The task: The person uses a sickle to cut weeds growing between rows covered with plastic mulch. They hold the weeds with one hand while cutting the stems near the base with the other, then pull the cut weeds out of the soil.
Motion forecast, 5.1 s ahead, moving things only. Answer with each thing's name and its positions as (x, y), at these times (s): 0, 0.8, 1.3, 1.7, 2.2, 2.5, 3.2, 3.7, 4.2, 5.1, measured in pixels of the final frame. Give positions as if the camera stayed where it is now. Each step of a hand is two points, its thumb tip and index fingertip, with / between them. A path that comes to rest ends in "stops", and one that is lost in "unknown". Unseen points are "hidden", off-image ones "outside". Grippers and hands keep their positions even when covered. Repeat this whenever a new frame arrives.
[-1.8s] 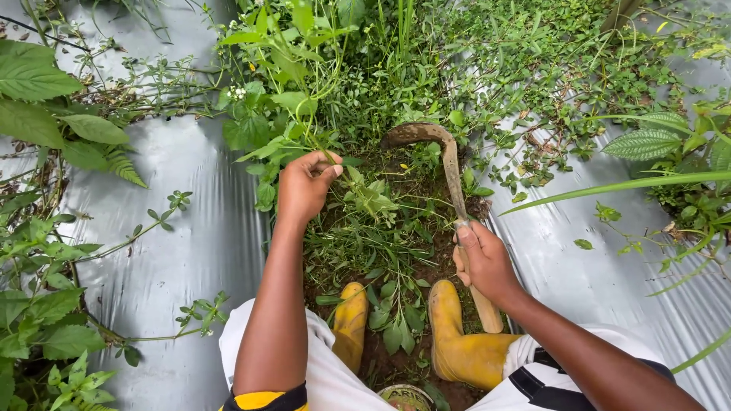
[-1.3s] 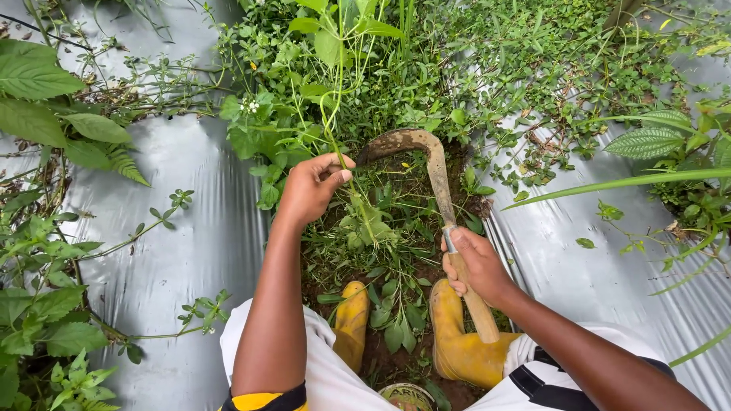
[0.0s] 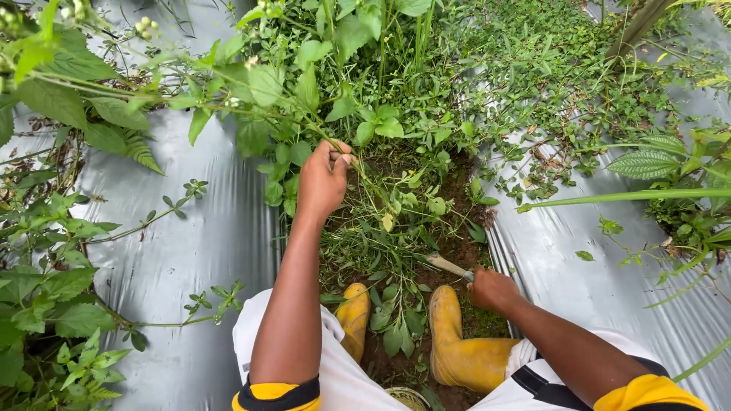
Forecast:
curved sickle with wooden handle: (448, 266) (449, 221) (458, 209) (440, 216) (432, 221) (439, 227) (439, 222) (436, 221) (438, 221) (443, 218)
leafy weed stems with vine and white flowers: (280, 108) (302, 100) (309, 110) (335, 109) (338, 111) (278, 108) (265, 139) (303, 110) (278, 113) (289, 113)
left hand: (343, 159)/(348, 152) (344, 163)/(346, 149) (337, 160)/(340, 163) (360, 160)/(360, 157) (361, 162)/(363, 159) (326, 143)/(326, 140) (338, 153)/(340, 150) (346, 156)/(346, 155) (326, 151)/(325, 150) (334, 158)/(335, 159)
right hand: (468, 289)/(480, 279) (459, 255)/(471, 246) (464, 240)/(455, 260) (449, 245)/(442, 267) (438, 249)/(435, 272) (446, 252)/(440, 277) (447, 246)/(442, 269) (446, 246)/(442, 269) (448, 243)/(445, 272) (451, 239)/(448, 265)

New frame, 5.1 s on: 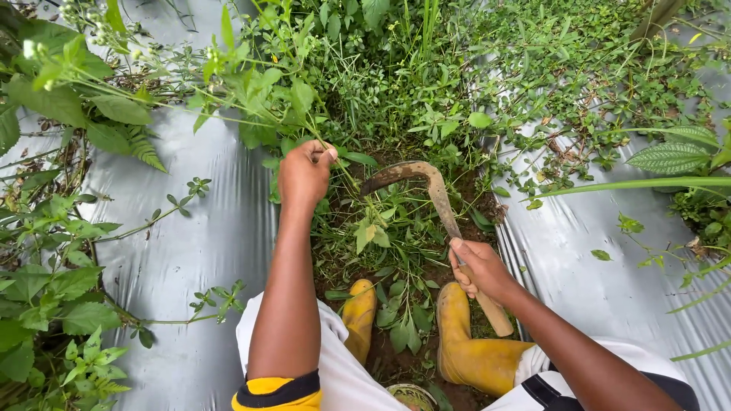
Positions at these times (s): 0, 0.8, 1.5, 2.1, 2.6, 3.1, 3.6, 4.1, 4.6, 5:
curved sickle with wooden handle: (448, 217) (477, 204) (481, 207) (483, 200) (475, 202) (479, 198) (473, 198) (465, 207) (454, 206) (449, 204)
leafy weed stems with vine and white flowers: (286, 112) (362, 133) (392, 135) (387, 138) (390, 146) (393, 144) (393, 144) (392, 145) (398, 146) (404, 159)
left hand: (333, 157)/(334, 158) (373, 169)/(384, 167) (376, 174)/(387, 179) (373, 176)/(380, 184) (375, 181)/(381, 185) (378, 184)/(380, 178) (377, 187)/(381, 183) (380, 186)/(383, 181) (383, 189)/(385, 183) (390, 191)/(393, 189)
right hand: (456, 239)/(453, 267) (478, 229)/(468, 247) (475, 230)/(465, 249) (483, 227)/(469, 245) (476, 228)/(464, 248) (478, 223)/(467, 246) (476, 221)/(464, 246) (472, 233)/(461, 251) (464, 226)/(465, 256) (454, 230)/(464, 252)

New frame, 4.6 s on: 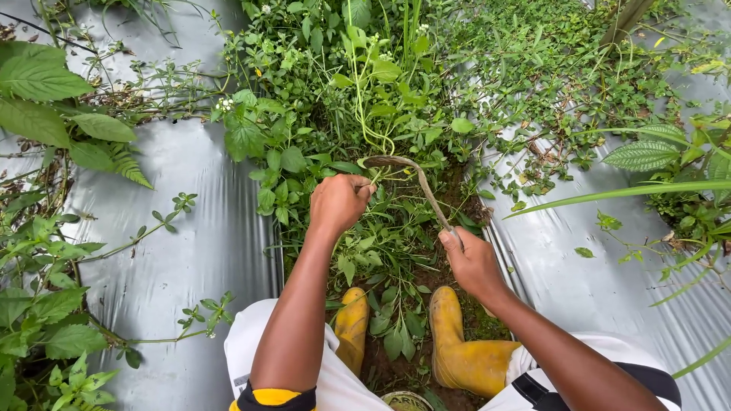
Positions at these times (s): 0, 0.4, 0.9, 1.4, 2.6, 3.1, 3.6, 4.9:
curved sickle with wooden handle: (437, 210) (433, 209) (429, 214) (492, 180) (485, 183) (485, 183) (486, 185) (395, 247)
leafy weed stems with vine and white flowers: (380, 154) (387, 167) (388, 172) (360, 169) (363, 173) (363, 178) (363, 180) (334, 206)
left hand: (367, 197)/(370, 191) (374, 199)/(378, 196) (379, 206)/(383, 206) (351, 194)/(356, 198) (347, 197)/(349, 198) (346, 198)/(348, 199) (345, 200)/(347, 199) (316, 192)/(303, 178)
right hand: (448, 230)/(450, 259) (439, 234)/(449, 255) (438, 234)/(444, 257) (488, 201)/(473, 226) (483, 206)/(473, 228) (482, 207)/(473, 227) (482, 207)/(474, 228) (392, 273)/(396, 272)

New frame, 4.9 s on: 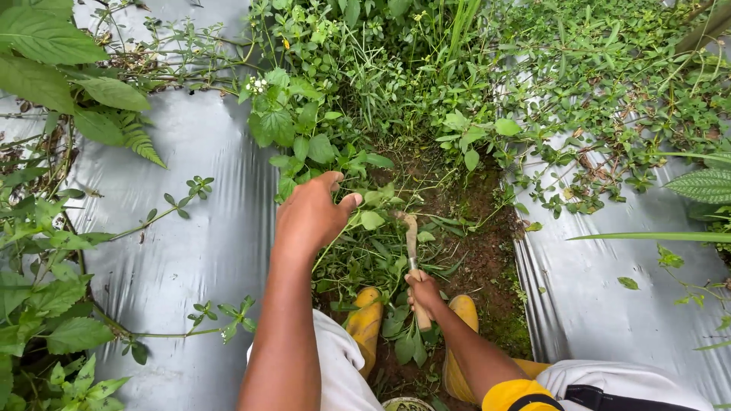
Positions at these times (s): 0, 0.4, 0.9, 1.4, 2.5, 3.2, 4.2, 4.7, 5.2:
curved sickle with wooden handle: (411, 248) (432, 223) (394, 252) (441, 272) (453, 257) (461, 260) (444, 267) (445, 261) (429, 283)
pile of cut weeds: (371, 260) (374, 249) (352, 268) (363, 267) (388, 266) (359, 298) hidden hidden hidden
left hand: (354, 200)/(338, 180) (357, 193)/(341, 173) (341, 179)/(322, 157) (346, 294)/(316, 262) (355, 266)/(343, 244) (320, 346)/(322, 350) unknown
right hand: (407, 275)/(410, 274) (424, 243)/(422, 246) (403, 284)/(410, 275) (438, 301)/(440, 299) (447, 290)/(456, 287) (452, 289)/(458, 285) (439, 297)/(446, 294) (439, 293)/(448, 291) (423, 314)/(423, 315)

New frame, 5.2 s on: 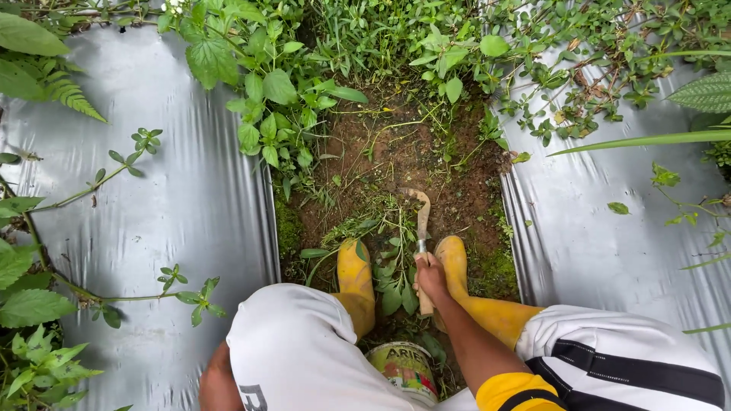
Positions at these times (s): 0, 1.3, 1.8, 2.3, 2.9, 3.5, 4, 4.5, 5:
curved sickle with wooden handle: (423, 226) (366, 217) (359, 207) (427, 200) (397, 200) (392, 177) (385, 153) (414, 141) (385, 117)
left hand: (242, 345)/(238, 333) (322, 244)/(271, 233) (320, 245)/(276, 231) (274, 270)/(262, 254) (207, 237)/(184, 216) (213, 206)/(189, 192) (211, 207)/(193, 193) (189, 177)/(160, 160) (181, 154)/(154, 141)
right hand: (417, 258)/(418, 259) (384, 260)/(388, 244) (395, 252)/(394, 230) (419, 223)/(419, 225) (390, 231)/(385, 232) (381, 205)/(379, 204) (371, 184)/(369, 186) (396, 159)/(393, 162) (370, 135)/(365, 136)

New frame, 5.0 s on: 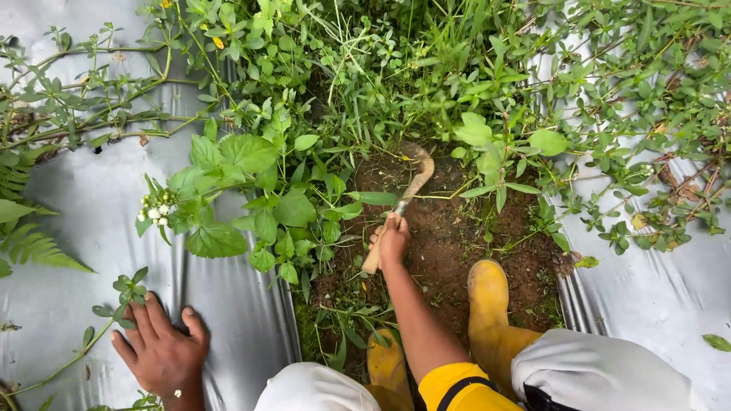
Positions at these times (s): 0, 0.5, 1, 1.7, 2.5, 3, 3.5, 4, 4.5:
curved sickle with wooden handle: (410, 192) (433, 164) (424, 163) (395, 173) (392, 182) (391, 192) stops
right hand: (394, 215)/(388, 214) (414, 187)/(408, 185) (406, 187)/(400, 187) (390, 207)/(387, 199) (383, 218)/(379, 217) stops

